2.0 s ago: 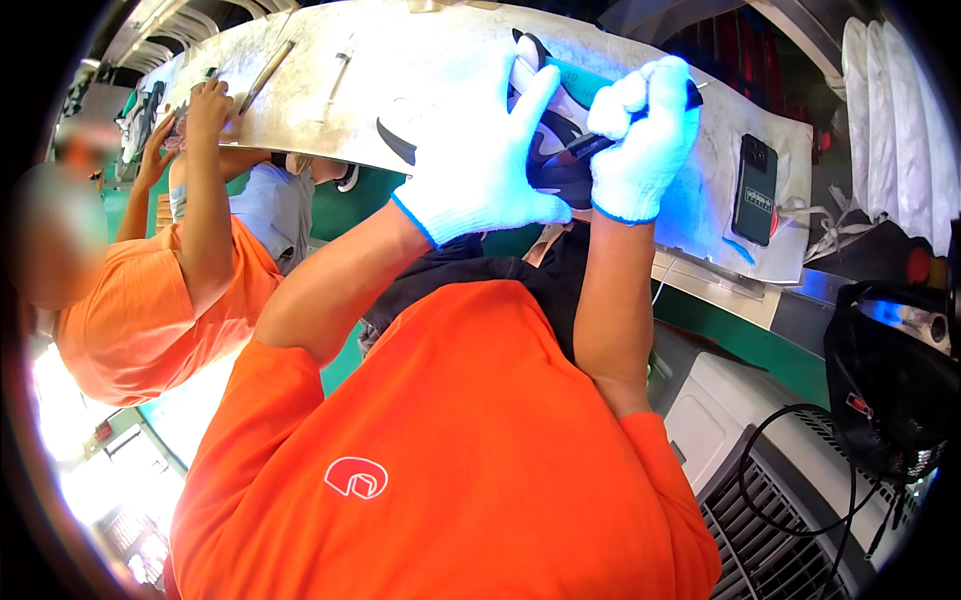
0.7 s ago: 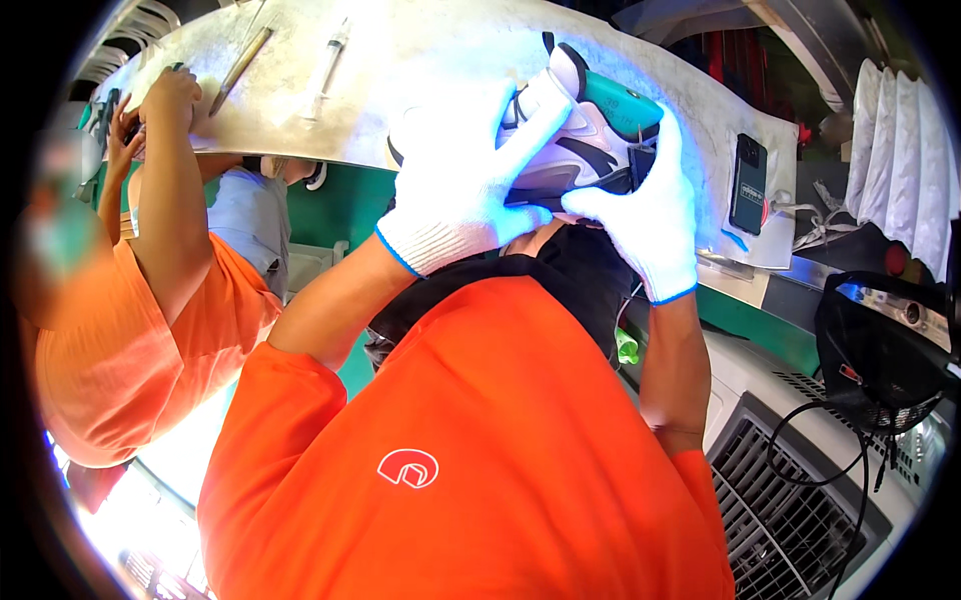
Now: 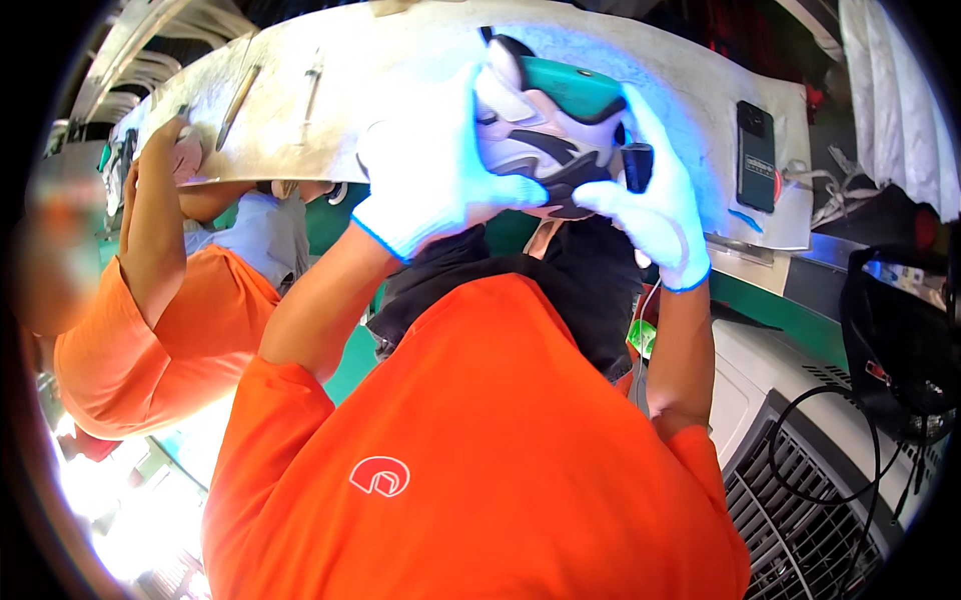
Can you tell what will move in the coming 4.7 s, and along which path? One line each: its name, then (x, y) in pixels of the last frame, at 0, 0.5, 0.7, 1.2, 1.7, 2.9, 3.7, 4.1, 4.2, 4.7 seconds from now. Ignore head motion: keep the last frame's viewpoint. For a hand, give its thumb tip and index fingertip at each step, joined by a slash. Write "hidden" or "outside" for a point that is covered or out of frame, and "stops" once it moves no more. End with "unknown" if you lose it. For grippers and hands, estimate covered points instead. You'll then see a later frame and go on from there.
white and black sneaker with sole on green last: (522, 142) (529, 131) (523, 146) (523, 156) (523, 166) (515, 118) (503, 154) (489, 198) stops
black-handled knife tool: (637, 168) (620, 194) (609, 190) (595, 184) (592, 193) (634, 138) (603, 206) (618, 193) (615, 189) (601, 178)
left hand: (528, 186)/(486, 83) (522, 182)/(489, 79) (526, 209)/(472, 73) (525, 208)/(475, 88) (529, 203)/(480, 87) (519, 159)/(489, 82) (496, 198)/(490, 103) (463, 224)/(446, 182) (458, 223)/(442, 189) (468, 217)/(447, 182)
right hand: (591, 175)/(629, 102) (656, 114)/(641, 132) (620, 116)/(600, 120) (637, 129)/(627, 139) (671, 156)/(653, 146) (698, 75)/(668, 94) (621, 125)/(598, 137) (617, 133)/(590, 142) (608, 134)/(589, 151) (551, 121)/(535, 135)

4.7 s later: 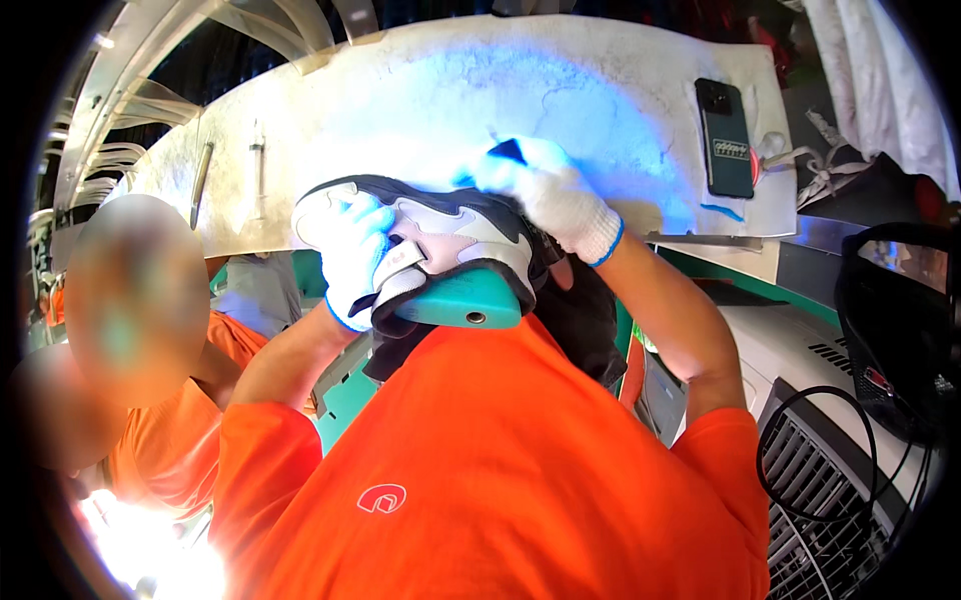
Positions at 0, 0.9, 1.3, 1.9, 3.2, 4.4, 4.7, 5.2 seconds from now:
white and black sneaker with sole on green last: (435, 247) (437, 242) (413, 234) (443, 252) (437, 174) (441, 146) (436, 144) (452, 110)
black-handled knife tool: (533, 217) (371, 144) (475, 78) (458, 120) hidden hidden (535, 92) (547, 89)
left hand: (421, 269)/(393, 240) (432, 266)/(421, 251) (439, 250)/(424, 217) (365, 284)/(340, 180) (285, 178)/(309, 161) (430, 190)/(379, 102) (436, 211)/(379, 86) (436, 169)/(404, 59)
right hand: (482, 157)/(473, 171) (381, 165)/(408, 167) (504, 92)/(530, 47) (523, 268)/(528, 189) (499, 158)/(502, 106) (539, 96)/(546, 72) (533, 91)/(546, 63) (539, 105)/(564, 94)

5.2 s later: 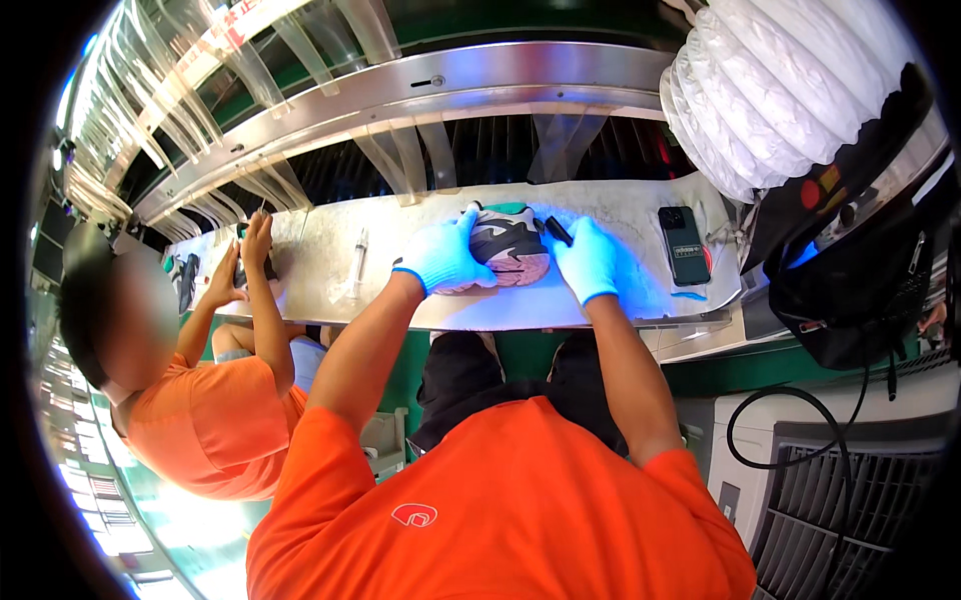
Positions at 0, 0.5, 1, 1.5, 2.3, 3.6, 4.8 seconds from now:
white and black sneaker with sole on green last: (500, 244) (491, 245) (495, 258) (497, 270) hidden hidden hidden
black-handled knife tool: (559, 231) (548, 284) (604, 266) (609, 293) stops
left hand: (489, 282)/(470, 209) (480, 280)/(469, 213) (487, 301)/(473, 232) (476, 302)/(440, 242) (468, 287)/(443, 264) (641, 28)/(638, 22) (454, 266)/(435, 235)
right hand: (555, 245)/(572, 237) (532, 288)/(546, 285) (574, 271)/(600, 238) (547, 283)/(542, 248) outside (587, 224)/(594, 232) (624, 226)/(632, 231)

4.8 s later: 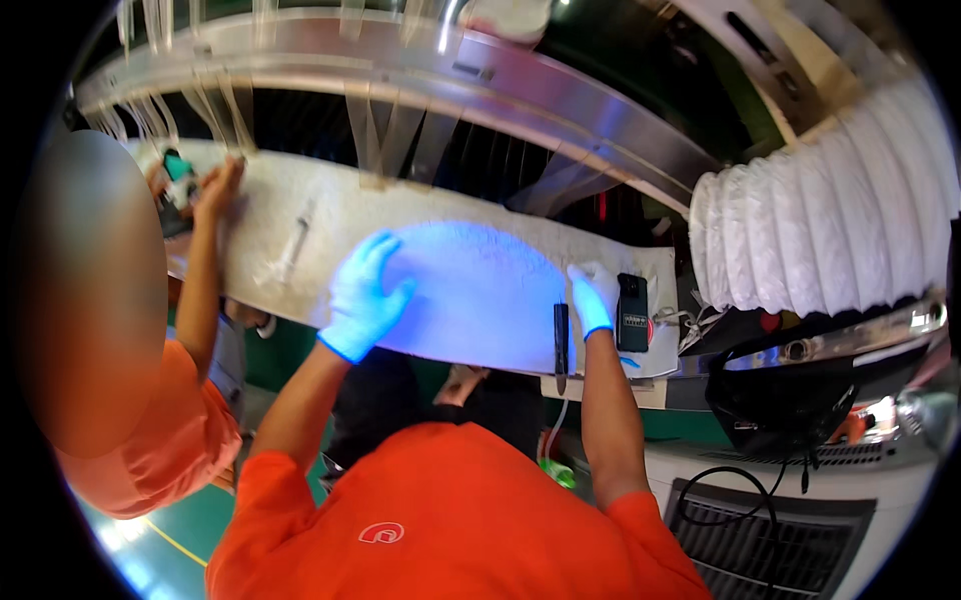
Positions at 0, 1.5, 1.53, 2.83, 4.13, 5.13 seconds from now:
left hand: (404, 277)/(393, 237) (351, 307)/(346, 273) (348, 308)/(345, 274) (372, 294)/(364, 268) (688, 96)/(685, 92) (755, 213)/(751, 209)
right hand: (573, 269)/(577, 275) (571, 172)/(581, 163) (594, 173)/(605, 167) (577, 314)/(590, 310) (559, 294)/(570, 295) (549, 289)/(556, 287)

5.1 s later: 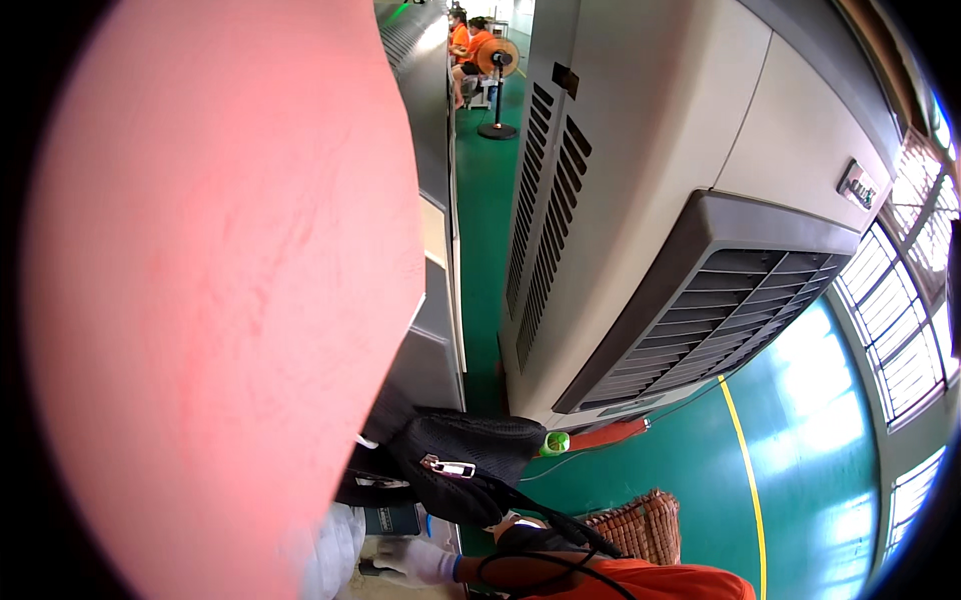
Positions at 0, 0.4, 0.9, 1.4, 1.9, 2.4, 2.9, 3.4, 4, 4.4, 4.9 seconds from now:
white sneaker upper on green last: hidden hidden hidden hidden hidden hidden hidden hidden (293, 551) outside outside
black shoe sole with pink tread: hidden hidden hidden (146, 532) hidden hidden hidden hidden (150, 554) stops
left hand: (235, 309)/(232, 309) (244, 304)/(241, 302) (179, 371)/(176, 364) unknown
right hand: (386, 576)/(380, 564) (384, 575)/(377, 562) (390, 568)/(388, 558) (399, 575)/(375, 557) (396, 582)/(393, 573) (427, 544)/(425, 535) (442, 539)/(439, 529) (413, 552)/(409, 544) (412, 584)/(387, 568) (391, 553)/(374, 543) outside

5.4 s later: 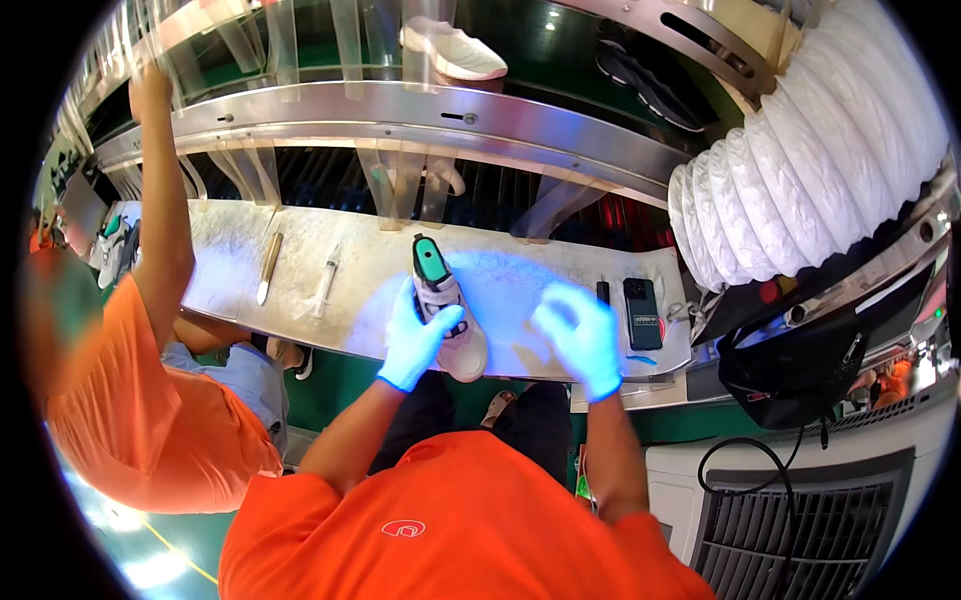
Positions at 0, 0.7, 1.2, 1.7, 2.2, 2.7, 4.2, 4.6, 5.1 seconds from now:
white sneaker upper on green last: (446, 307) (434, 330) (440, 331) (435, 337) (452, 326) (512, 340) (496, 366) stops
black shoe sole with pink tread: (649, 84) (622, 77) (588, 209) (514, 333) (514, 331) (533, 406) (517, 418) (518, 417) (497, 421)
left hand: (457, 310)/(432, 279) (455, 360)/(410, 308) (457, 358)/(413, 301) (446, 371)/(408, 316) (446, 381)/(465, 363) (523, 370)/(507, 340) (514, 430)/(482, 424) (517, 430)/(487, 424) (477, 432)/(486, 383)
right hand: (541, 312)/(550, 292) (636, 102)/(654, 92) (567, 299)/(576, 287) (506, 410)/(529, 362) (521, 391)/(525, 363) (541, 392)/(550, 359) (511, 426)/(526, 418) (519, 425)/(531, 421) (478, 420)/(526, 381)

